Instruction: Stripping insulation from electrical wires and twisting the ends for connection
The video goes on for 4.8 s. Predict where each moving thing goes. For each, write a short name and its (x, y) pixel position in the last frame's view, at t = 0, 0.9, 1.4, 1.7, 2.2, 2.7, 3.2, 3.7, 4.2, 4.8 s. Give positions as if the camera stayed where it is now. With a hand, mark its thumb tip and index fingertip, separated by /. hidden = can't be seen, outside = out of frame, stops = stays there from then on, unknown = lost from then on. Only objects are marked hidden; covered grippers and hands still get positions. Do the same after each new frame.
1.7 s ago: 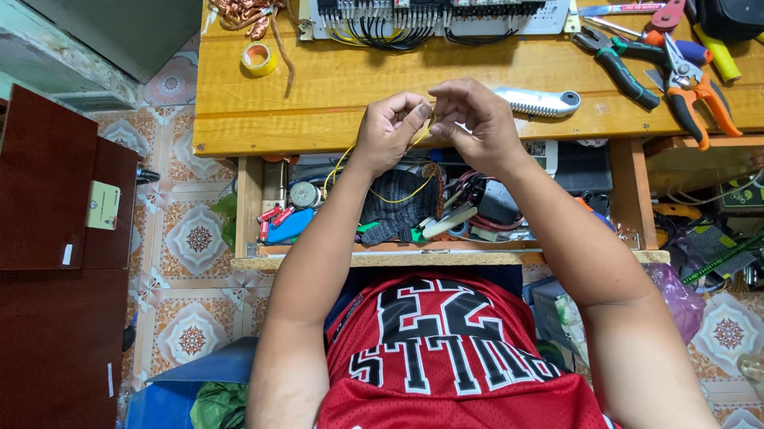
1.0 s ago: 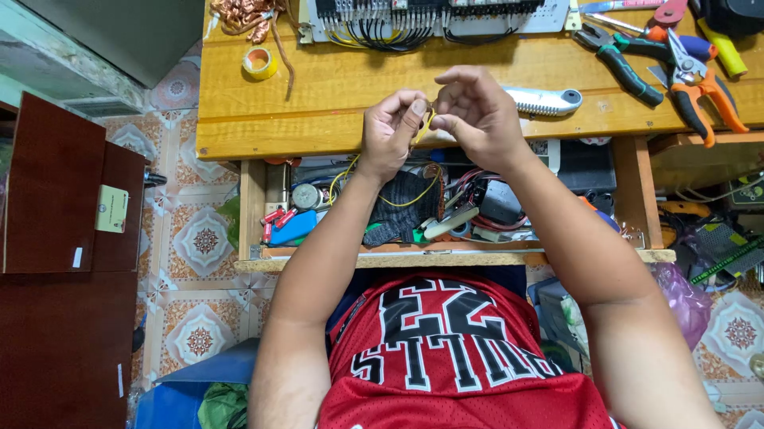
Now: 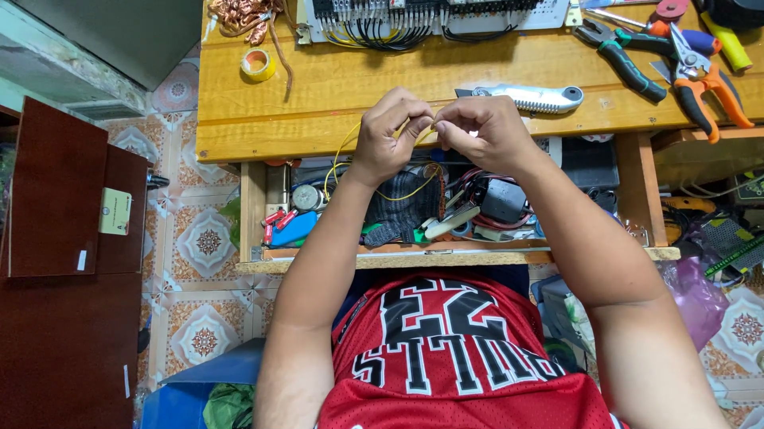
long yellow wire: (345, 143) (349, 151) (334, 174) (331, 177) (336, 160) (340, 163) (337, 166) (341, 168) (341, 166) (350, 161)
short yellow insulation piece: hidden hidden (458, 108) (456, 145) hidden hidden hidden hidden (219, 123) (219, 123)
left hand: (433, 114)/(437, 117) (440, 123)/(440, 116) (413, 109)/(411, 113) (405, 107)/(403, 106) (411, 103)/(411, 96) (405, 92)/(404, 86) (396, 93)/(392, 99) (413, 97)/(413, 98) (424, 111)/(431, 108) (421, 104)/(428, 102)
right hand: (437, 122)/(432, 125) (445, 120)/(439, 123) (464, 94)/(465, 105) (453, 129)/(456, 137) (435, 124)/(437, 121) (201, 97)/(204, 94) (255, 92)/(241, 79) (417, 118)/(417, 92) (437, 92)/(438, 92) (432, 102)/(428, 96)

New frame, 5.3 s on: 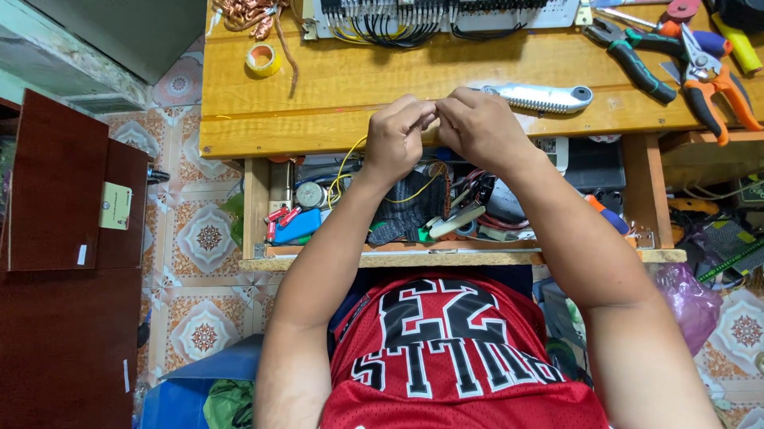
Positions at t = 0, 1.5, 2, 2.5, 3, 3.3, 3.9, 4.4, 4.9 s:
long yellow wire: (352, 149) (355, 165) (357, 157) (359, 157) (340, 156) stops
left hand: (435, 111)/(439, 118) (427, 100)/(436, 106) (437, 104)/(444, 107) (438, 109)/(442, 111) (408, 91)/(408, 97) (403, 94)/(404, 97) (432, 107)/(434, 100) (439, 116)/(432, 115) (441, 123)/(430, 119)
right hand: (438, 114)/(445, 116) (441, 105)/(434, 97) (445, 97)/(440, 96) (489, 65)/(482, 70) (339, 94)/(358, 95) (297, 94)/(288, 68) (438, 93)/(435, 93) (438, 129)/(438, 109) (428, 140)/(425, 101)

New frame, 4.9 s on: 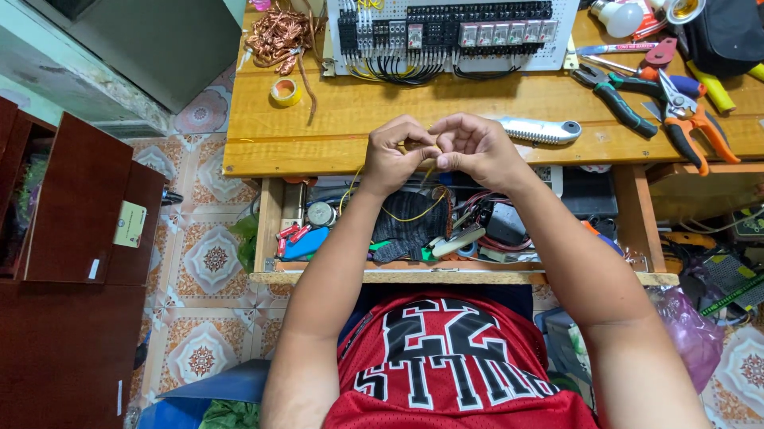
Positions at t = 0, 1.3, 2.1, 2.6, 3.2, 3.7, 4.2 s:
bent yellow insulation piece: hidden hidden (370, 228) (327, 179) (291, 138) stops
left hand: (446, 148)/(435, 144) (422, 120)/(415, 117) (411, 105)/(406, 113) (407, 98)/(403, 101) (401, 112)/(405, 111) (433, 124)/(438, 120) (436, 136)/(437, 130)
right hand: (434, 163)/(432, 129) (440, 138)/(442, 142) (377, 235)/(401, 233) (301, 130)/(316, 129) (372, 104)/(368, 86) (463, 111)/(460, 109) (463, 113)/(464, 114)

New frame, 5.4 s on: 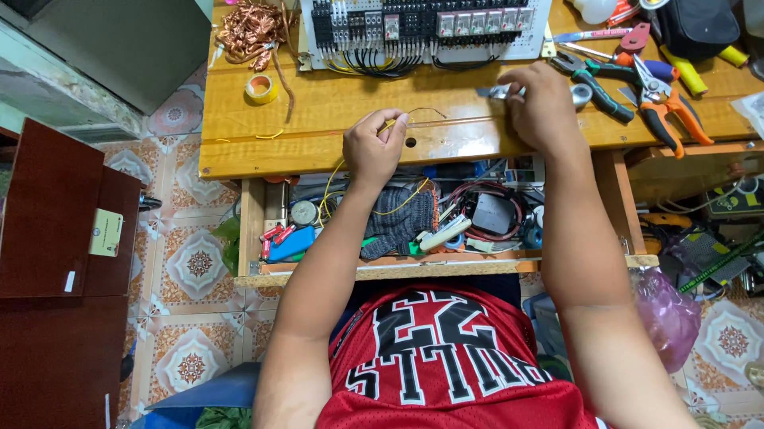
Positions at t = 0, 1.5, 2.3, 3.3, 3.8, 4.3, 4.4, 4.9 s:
long yellow wire: (334, 172) (408, 148) (400, 155) (407, 166) (405, 167) (407, 170) (404, 170) (403, 163)
silver utility knife: (516, 93) (544, 76) stops
left hand: (402, 116)/(401, 117) (496, 126)/(501, 123) (485, 138)/(490, 137) (498, 125)/(499, 123) (497, 125)/(500, 120) (502, 133)/(507, 124) (502, 132)/(505, 124) (494, 129)/(495, 124)
right hand: (517, 94)/(503, 81) (543, 138)/(542, 128) (516, 113)/(516, 112) (517, 140)/(509, 134) (505, 132)/(508, 122) (499, 129)/(501, 126) (500, 130)/(503, 128) (522, 130)/(521, 123)

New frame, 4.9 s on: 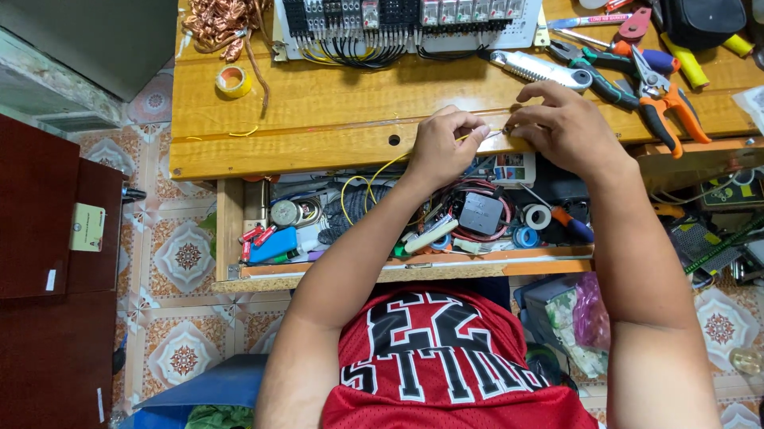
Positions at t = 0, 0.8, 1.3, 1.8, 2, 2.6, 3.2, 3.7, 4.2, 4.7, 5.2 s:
long yellow wire: (389, 163) (349, 168) (327, 145) (325, 149) (312, 156) (305, 151) (307, 148) (307, 148) stops
silver utility knife: (540, 69) (540, 69) (540, 69) (540, 69) (540, 69) (540, 69) (540, 69) (526, 63) (485, 89) (352, 132) (332, 142)
left hand: (485, 129)/(486, 124) (439, 130)/(434, 128) (333, 147)/(327, 150) (301, 151)/(297, 150) (285, 155)/(279, 154) (288, 150)/(277, 151) (288, 149)/(273, 154) (292, 148)/(275, 154) (293, 149)/(272, 154) (285, 154)/(274, 149) (294, 146)/(270, 153)
right hand: (515, 130)/(514, 121) (513, 135)/(525, 132) (512, 135)/(522, 131) (513, 136)/(521, 132) (512, 134)/(517, 126) (521, 115)/(525, 103) (570, 69)/(581, 44) (520, 80)/(526, 53) (476, 103)/(458, 67) (350, 144)/(339, 131) (332, 147)/(321, 138)

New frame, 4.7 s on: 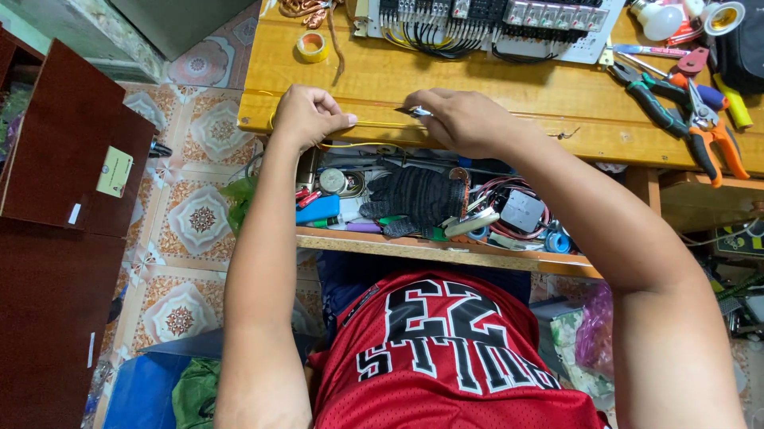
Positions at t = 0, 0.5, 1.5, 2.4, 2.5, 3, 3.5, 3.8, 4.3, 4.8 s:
silver utility knife: (423, 112) (396, 120) (414, 119) (464, 120) (465, 119) (465, 119) (468, 123) (473, 121) (384, 123) (377, 122)
right hand: (422, 122)/(412, 108) (399, 124)/(389, 114) (378, 124)/(382, 123) (377, 122)/(372, 125) (373, 121)/(371, 121) (374, 126)/(375, 117) (378, 127)/(374, 118) (388, 132)/(376, 118) (391, 123)/(378, 116) (390, 125)/(381, 124)

